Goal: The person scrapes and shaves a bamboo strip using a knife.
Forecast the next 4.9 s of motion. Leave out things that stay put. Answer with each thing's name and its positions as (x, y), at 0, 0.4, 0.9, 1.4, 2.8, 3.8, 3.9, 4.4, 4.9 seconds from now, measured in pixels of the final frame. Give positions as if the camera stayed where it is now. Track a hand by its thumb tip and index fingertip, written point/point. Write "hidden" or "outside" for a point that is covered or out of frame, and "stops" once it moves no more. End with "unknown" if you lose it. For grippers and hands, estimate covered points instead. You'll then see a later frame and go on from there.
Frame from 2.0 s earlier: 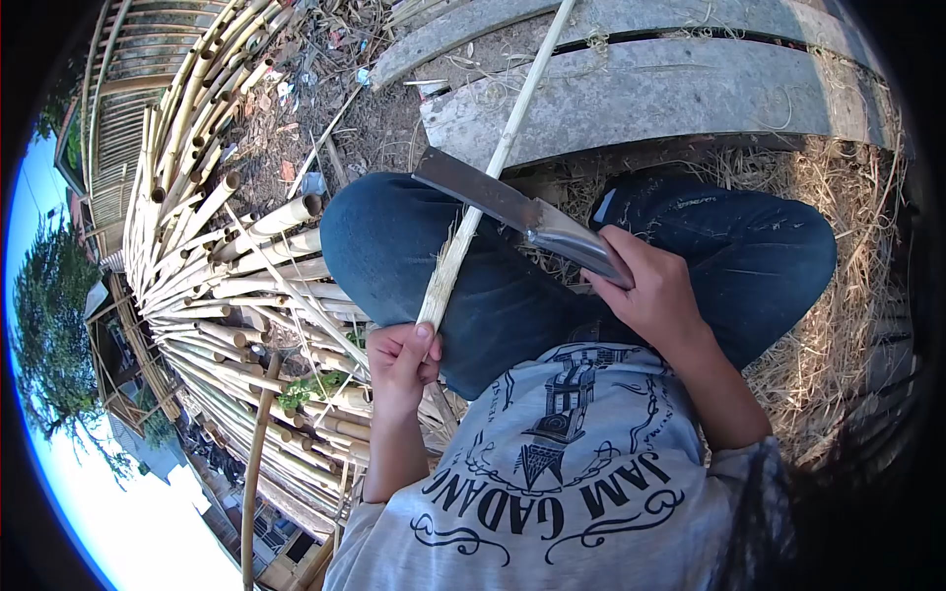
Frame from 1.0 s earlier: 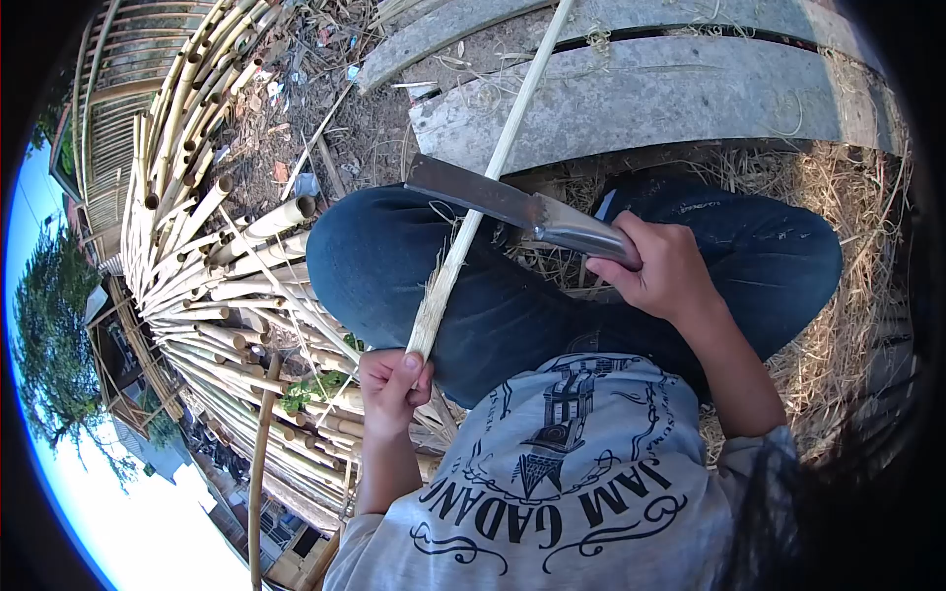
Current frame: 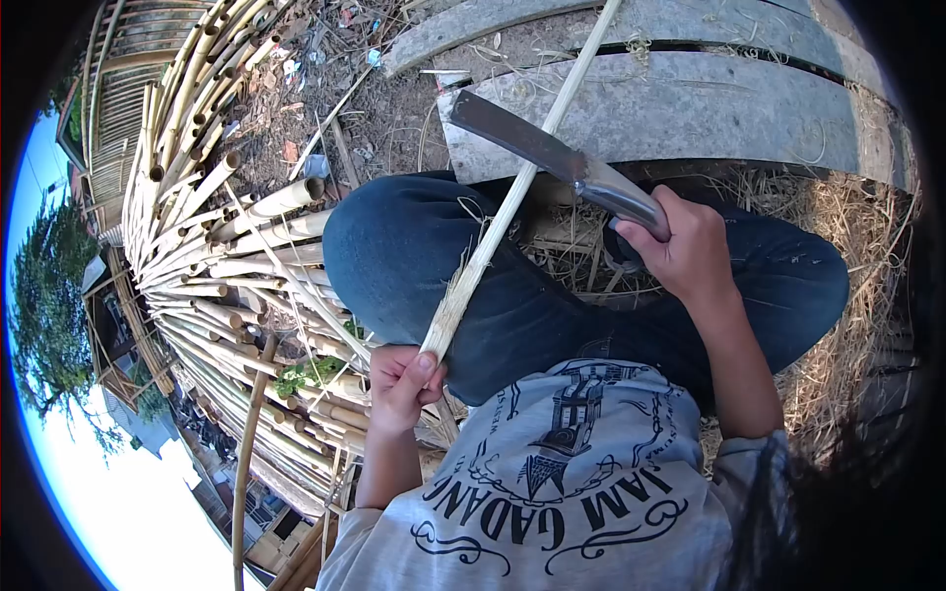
knife with steel handle: (566, 163) (531, 220) (605, 110) (540, 217) (557, 189) (579, 210) (581, 198) (614, 188) (735, 90)
long thin bamboo strip: (540, 145) (544, 143) (557, 138) (555, 137) (562, 109) (581, 107) (573, 106) (581, 103) (572, 108)
left hand: (422, 354)/(430, 391) (416, 357)/(425, 393) (413, 357)/(421, 396) (407, 361)/(416, 397) (454, 367)/(457, 375) (460, 382)/(440, 395) (448, 372)/(431, 395) (458, 367)/(440, 378) (448, 372)/(431, 386)
right hand: (609, 229)/(656, 224) (595, 264)/(645, 250) (631, 185)/(673, 202) (597, 261)/(639, 252) (598, 255)/(627, 257) (625, 263)/(665, 270) (625, 259)/(665, 263) (643, 236)/(692, 225) (763, 146)/(781, 176)

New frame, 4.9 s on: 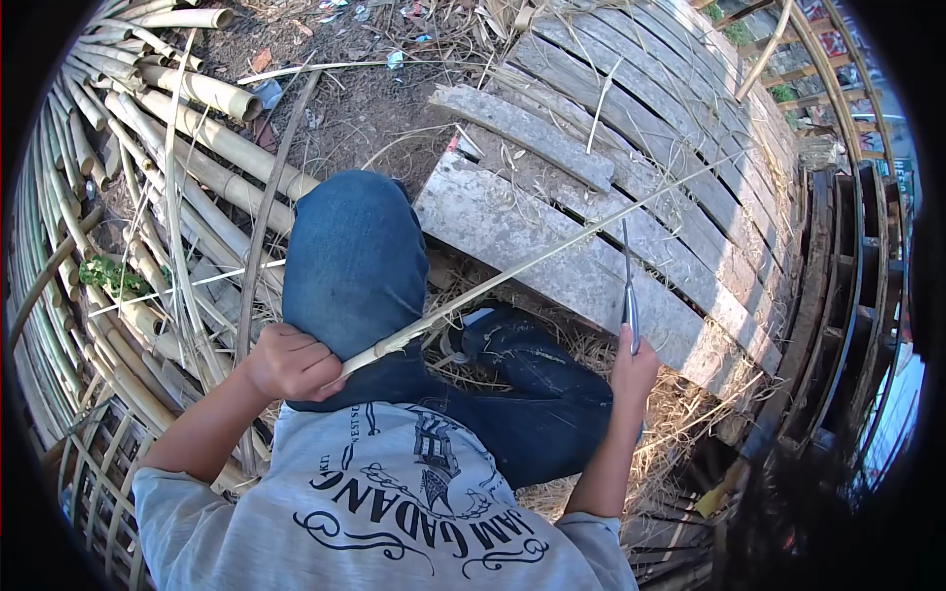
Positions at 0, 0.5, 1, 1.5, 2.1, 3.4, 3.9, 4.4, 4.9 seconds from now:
knife with steel handle: (630, 288) (620, 336) (599, 275) (536, 296) (561, 288) (547, 285) (576, 278) (582, 320) (575, 317)
long thin bamboo strip: (559, 248) (556, 266) (563, 270) (554, 251) (562, 240) (557, 241) (546, 277) (555, 313) (557, 291)
left hand: (337, 368)/(317, 373) (347, 369)/(314, 377) (345, 367)/(315, 374) (354, 362)/(326, 371) (357, 360)/(330, 370) (349, 364)/(327, 370) (356, 389)/(329, 395) (401, 436)/(382, 447) (416, 410)/(384, 431)
right hand: (626, 327)/(625, 349) (603, 362)/(573, 378) (585, 319)/(591, 335) (535, 346)/(555, 362) (561, 333)/(578, 354) (550, 329)/(570, 346) (528, 317)/(518, 303) (515, 343)/(521, 329) (521, 352)/(514, 324)

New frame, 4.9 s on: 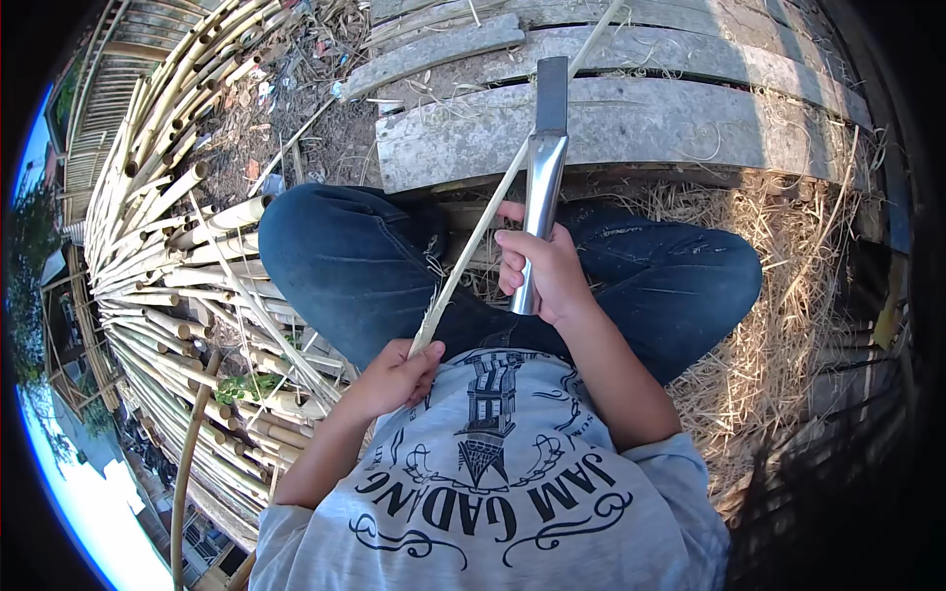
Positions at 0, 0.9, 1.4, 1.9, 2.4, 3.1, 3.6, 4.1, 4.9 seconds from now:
knife with steel handle: (545, 165) (496, 233) (487, 225) (482, 230) (457, 239) (484, 237) (473, 241) (519, 182) (543, 170)
long thin bamboo strip: (520, 155) (483, 187) (486, 190) (479, 196) (485, 203) (495, 187) (508, 186) (505, 173) (523, 145)
left hand: (445, 348)/(422, 380) (387, 358)/(376, 383) (390, 354)/(381, 379) (390, 352)/(383, 379) (393, 351)/(386, 378) (394, 351)/(387, 369) (394, 357)/(386, 372) (393, 352)/(388, 370) (395, 352)/(391, 361)
right hand: (500, 236)/(492, 214) (520, 279)/(557, 287) (503, 273)/(541, 282) (505, 268)/(552, 274) (484, 279)/(532, 278) (512, 268)/(555, 267) (502, 273)/(550, 271) (533, 225)/(572, 242) (557, 207)/(599, 221)

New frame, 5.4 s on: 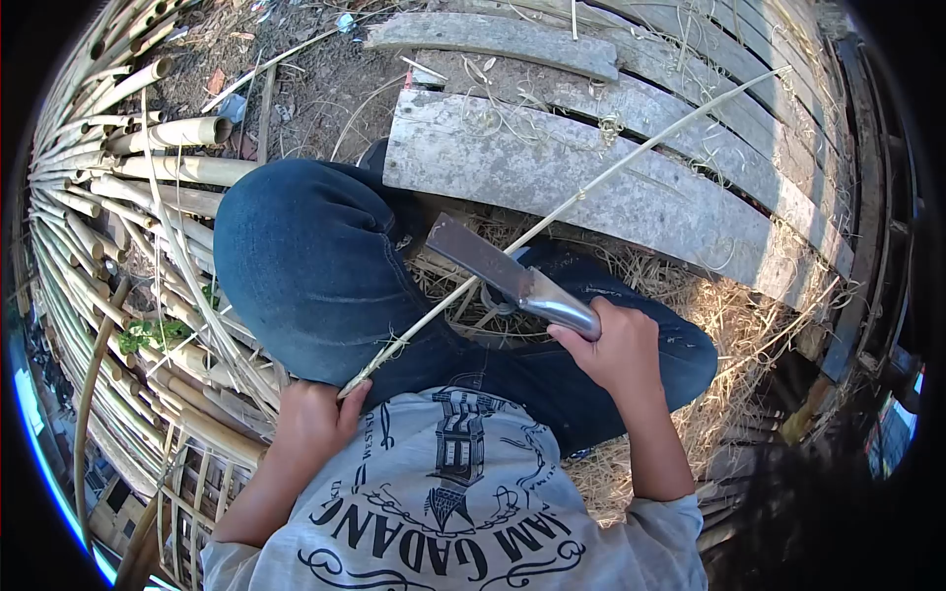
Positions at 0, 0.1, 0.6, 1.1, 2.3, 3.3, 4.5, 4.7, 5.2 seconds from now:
knife with steel handle: (520, 282) (597, 224) (548, 270) (527, 291) (618, 241) (625, 240) (487, 281) (496, 283) (509, 279)
long thin bamboo strip: (559, 211) (556, 212) (562, 208) (555, 224) (561, 217) (549, 229) (507, 232) stops
left hand: (366, 387)/(347, 393) (364, 389)/(346, 394) (363, 384)/(353, 385) (365, 387)/(353, 388) (364, 388)/(356, 381) (364, 395)/(338, 407) (338, 383)/(315, 399) stops
right hand: (561, 320)/(597, 320) (602, 273)/(624, 295) (581, 306)/(611, 315) (554, 336)/(591, 329) (614, 290)/(632, 300) (604, 296)/(608, 307) (486, 347)/(519, 354) (505, 342)/(543, 348) (528, 327)/(556, 341)

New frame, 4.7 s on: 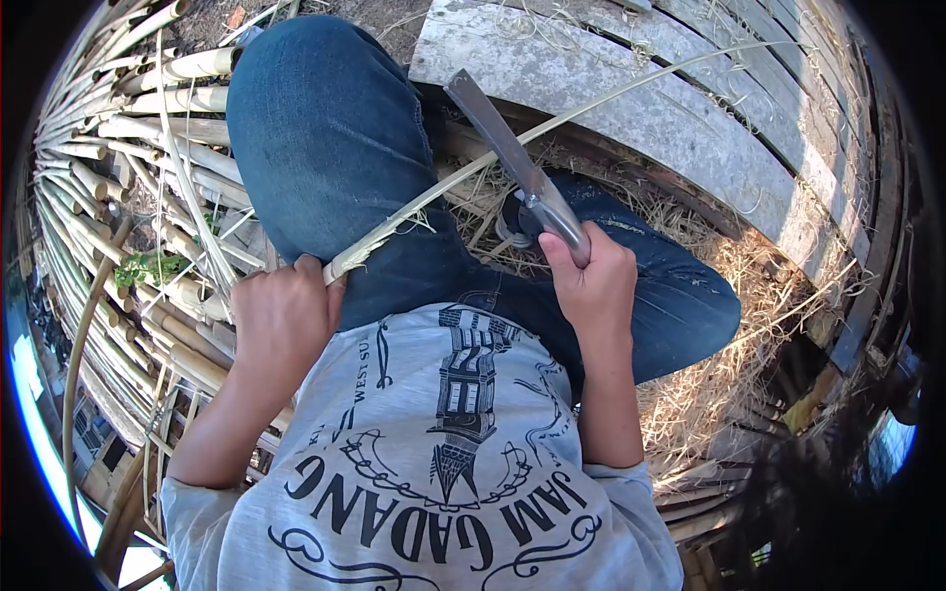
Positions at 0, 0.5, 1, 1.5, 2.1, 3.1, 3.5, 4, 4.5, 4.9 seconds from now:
knife with steel handle: (525, 174) (538, 173) (549, 154) (618, 129) (654, 111) (655, 110) (717, 93) (546, 135) (671, 108) (648, 144)
long thin bamboo strip: (544, 127) (542, 123) (554, 107) (564, 103) (582, 111) (619, 100) (630, 85) (630, 71) stops
left hand: (337, 281)/(306, 292) (339, 277)/(308, 290) (330, 272)/(306, 292) (331, 284)/(304, 292) (321, 291)/(301, 294) (325, 293)/(300, 300) (328, 286)/(300, 297) (336, 264)/(304, 301) (349, 259)/(316, 314) (356, 269)/(308, 317)
right hand: (532, 237)/(570, 256) (558, 224)/(584, 250) (548, 218)/(584, 238) (610, 177)/(632, 207) (642, 160)/(669, 189) (683, 142)/(700, 179) (727, 134)/(736, 178) (537, 209)/(549, 238) (666, 147)/(642, 164) (615, 178)/(613, 196)

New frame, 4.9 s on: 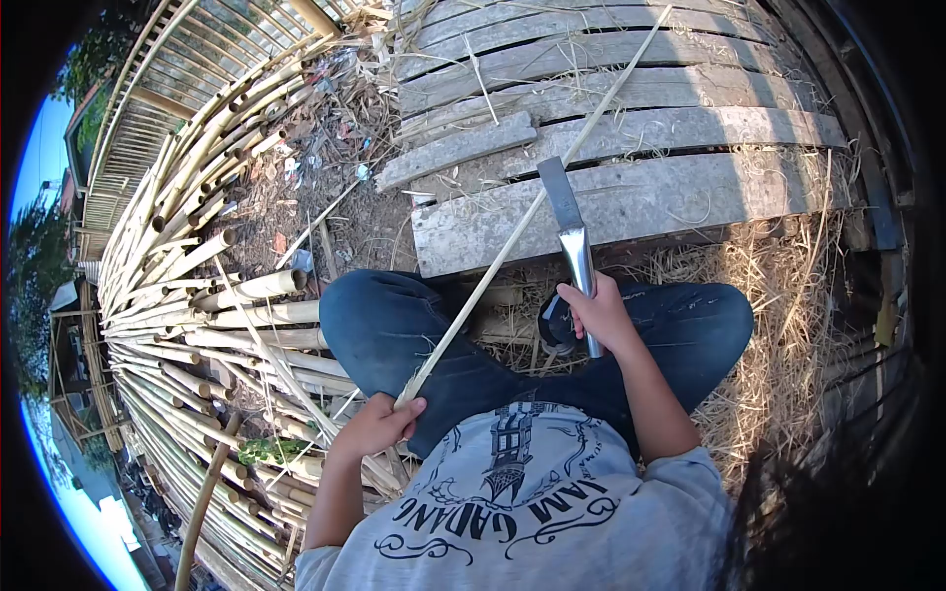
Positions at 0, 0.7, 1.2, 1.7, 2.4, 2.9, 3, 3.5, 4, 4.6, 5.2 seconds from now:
knife with steel handle: (573, 244) (578, 198) (576, 212) (584, 201) (577, 234) (600, 204) (606, 205) (591, 235) (593, 221) (598, 213) (547, 269)
long thin bamboo strip: (532, 210) (533, 212) (533, 211) (533, 224) (534, 225) (547, 241) (546, 242) (520, 221) (521, 221) (519, 235) (492, 239)
right hand: (561, 282)/(571, 292) (584, 249)/(600, 259) (584, 268)/(601, 271) (592, 257)/(608, 259) (600, 293)/(612, 288) (612, 262)/(620, 263) (611, 261)/(620, 262) (605, 288)/(613, 287) (605, 277)/(615, 277) (605, 271)/(613, 272) (557, 330)/(567, 325)

